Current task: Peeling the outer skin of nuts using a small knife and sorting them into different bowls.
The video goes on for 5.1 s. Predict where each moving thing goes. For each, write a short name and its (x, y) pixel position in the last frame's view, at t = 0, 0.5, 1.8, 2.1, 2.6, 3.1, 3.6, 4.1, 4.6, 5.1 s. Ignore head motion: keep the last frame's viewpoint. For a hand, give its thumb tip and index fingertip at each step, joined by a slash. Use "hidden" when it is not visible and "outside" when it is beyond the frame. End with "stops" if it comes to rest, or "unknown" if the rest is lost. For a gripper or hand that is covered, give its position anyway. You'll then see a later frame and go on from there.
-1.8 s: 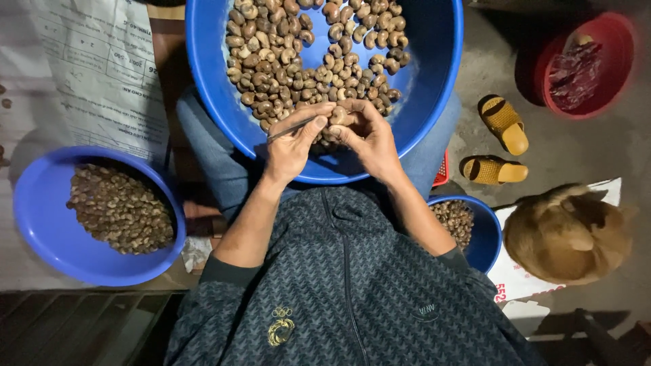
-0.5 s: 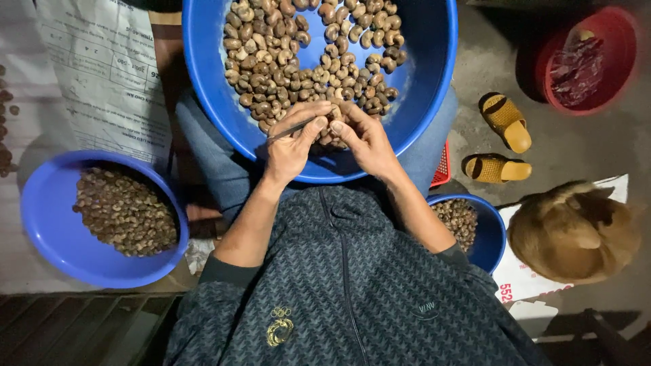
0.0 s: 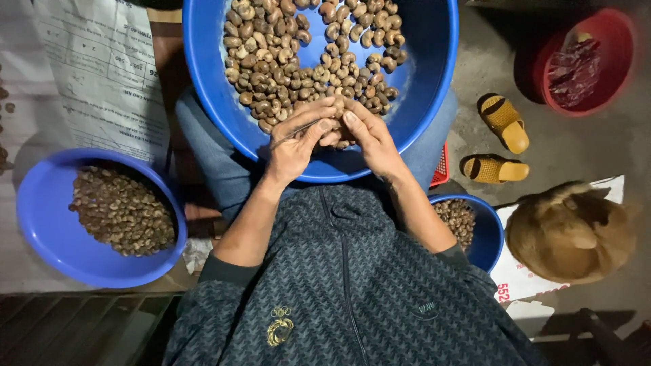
small knife: (296, 132) (293, 130) (299, 119) (299, 121) (284, 121) (277, 125) (286, 124) (292, 123) (288, 126) (286, 122)
brown cashew nut: hidden hidden hidden hidden hidden hidden (324, 91) (330, 105) (328, 108) (325, 107)
left hand: (327, 120)/(334, 107) (325, 117)/(330, 105) (323, 110)/(330, 102) (323, 112)/(331, 105) (298, 113)/(304, 93) (292, 113)/(296, 92) (302, 109)/(312, 87) (310, 114)/(325, 100) (305, 113)/(321, 99) (303, 110)/(317, 96)
right hand: (349, 115)/(331, 100) (349, 115)/(336, 95) (465, 184)/(464, 187) (462, 187)/(474, 185) (358, 66)/(344, 39) (307, 51)/(301, 30) (328, 102)/(322, 84) (327, 113)/(331, 96) (323, 116)/(332, 105) (322, 119)/(333, 109)

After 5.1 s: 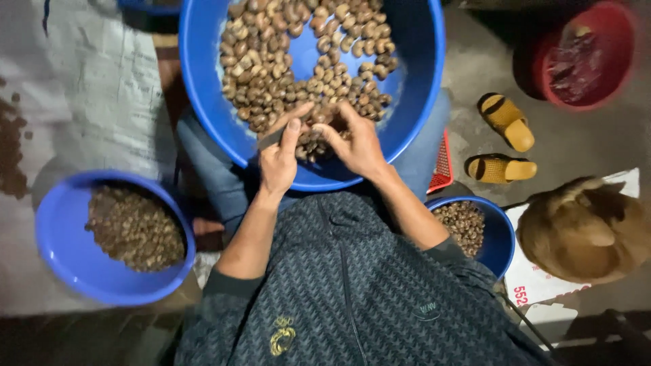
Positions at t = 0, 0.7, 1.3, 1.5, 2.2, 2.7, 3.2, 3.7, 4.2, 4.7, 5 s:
small knife: (280, 133) (284, 131) (287, 132) (288, 131) (290, 132) (292, 136) (282, 133) (280, 130) (283, 134) stops
brown cashew nut: (316, 116) (329, 108) (329, 108) (329, 109) (328, 111) (333, 110) (370, 115) hidden hidden hidden hidden
left hand: (295, 120)/(308, 106) (299, 119)/(312, 102) (306, 120)/(317, 106) (306, 119)/(318, 104) (305, 120)/(318, 106) (308, 125)/(322, 110) (299, 120)/(311, 106) (297, 117)/(309, 107) (301, 124)/(310, 113) stops
right hand: (314, 128)/(325, 117) (328, 118)/(336, 120) (329, 117)/(330, 102) (329, 118)/(333, 93) (328, 120)/(328, 97) (334, 121)/(329, 96) (377, 115)/(384, 90) (453, 196)/(465, 194) (452, 97)/(459, 78) (328, 65)/(328, 47) (331, 67)/(328, 44)

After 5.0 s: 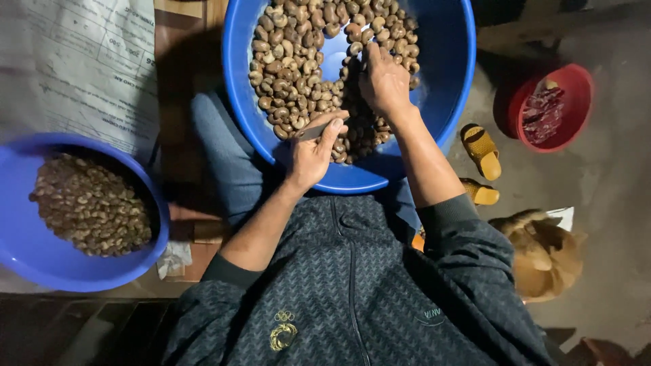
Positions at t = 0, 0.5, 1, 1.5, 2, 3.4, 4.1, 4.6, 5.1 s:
left hand: (339, 124)/(345, 115) (343, 120)/(356, 108) (348, 126)/(360, 116) (343, 125)/(357, 115) (345, 130)/(359, 119) (345, 128)/(356, 113) (345, 131)/(357, 119) stops
right hand: (367, 71)/(371, 49) (361, 120)/(361, 104) (354, 128)/(362, 107) (349, 130)/(362, 114) (350, 130)/(366, 116) (357, 129)/(356, 112) (359, 132)/(361, 108) (364, 133)/(364, 112) (363, 135)/(364, 114)

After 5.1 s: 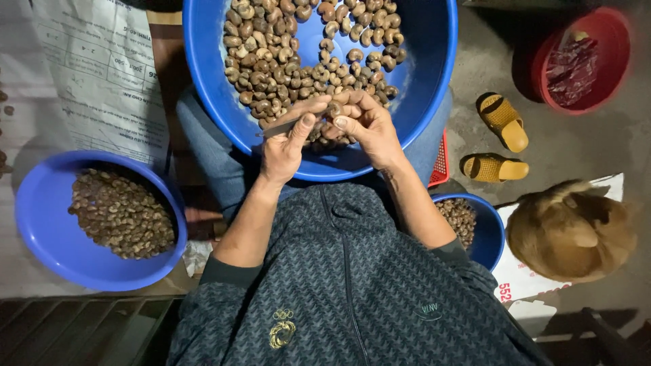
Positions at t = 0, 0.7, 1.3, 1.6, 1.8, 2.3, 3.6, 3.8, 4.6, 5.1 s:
small knife: (285, 127) (288, 125) (284, 123) (288, 119) (291, 119) (294, 113) (277, 122) (273, 121) (281, 127) (278, 127)
brown cashew nut: (334, 109) (338, 107) (335, 109) (394, 110) hidden hidden hidden hidden hidden hidden
brown cashew nut: hidden hidden hidden hidden hidden hidden hidden (312, 18) (324, 100) (322, 101)
left hand: (309, 116)/(324, 105) (315, 118)/(329, 109) (307, 113)/(323, 104) (311, 109)/(324, 101) (314, 109)/(326, 101) (314, 103)/(327, 96) (294, 109)/(297, 94) (291, 109)/(294, 90) (304, 114)/(318, 102) (300, 116)/(314, 103)
right hand: (340, 118)/(340, 96) (333, 121)/(338, 96) (331, 120)/(336, 97) (387, 115)/(399, 96) (465, 129)/(476, 122) (479, 212)/(477, 207) (320, 21)/(317, 2) (309, 31)/(310, 17) (326, 111)/(326, 88) (324, 111)/(321, 87)

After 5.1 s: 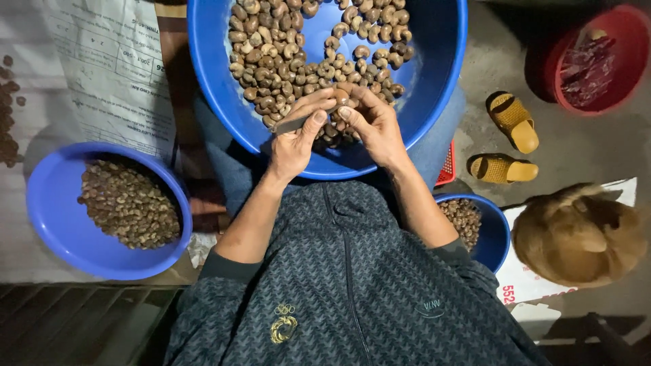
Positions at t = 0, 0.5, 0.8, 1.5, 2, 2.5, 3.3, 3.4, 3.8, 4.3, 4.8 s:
right hand: (342, 108)/(340, 84) (340, 116)/(341, 90) (338, 119)/(340, 93) (338, 121)/(342, 96) (338, 121)/(342, 93) (338, 122)/(343, 92) (340, 120)/(343, 95) (339, 120)/(343, 95) (345, 116)/(342, 94) stops

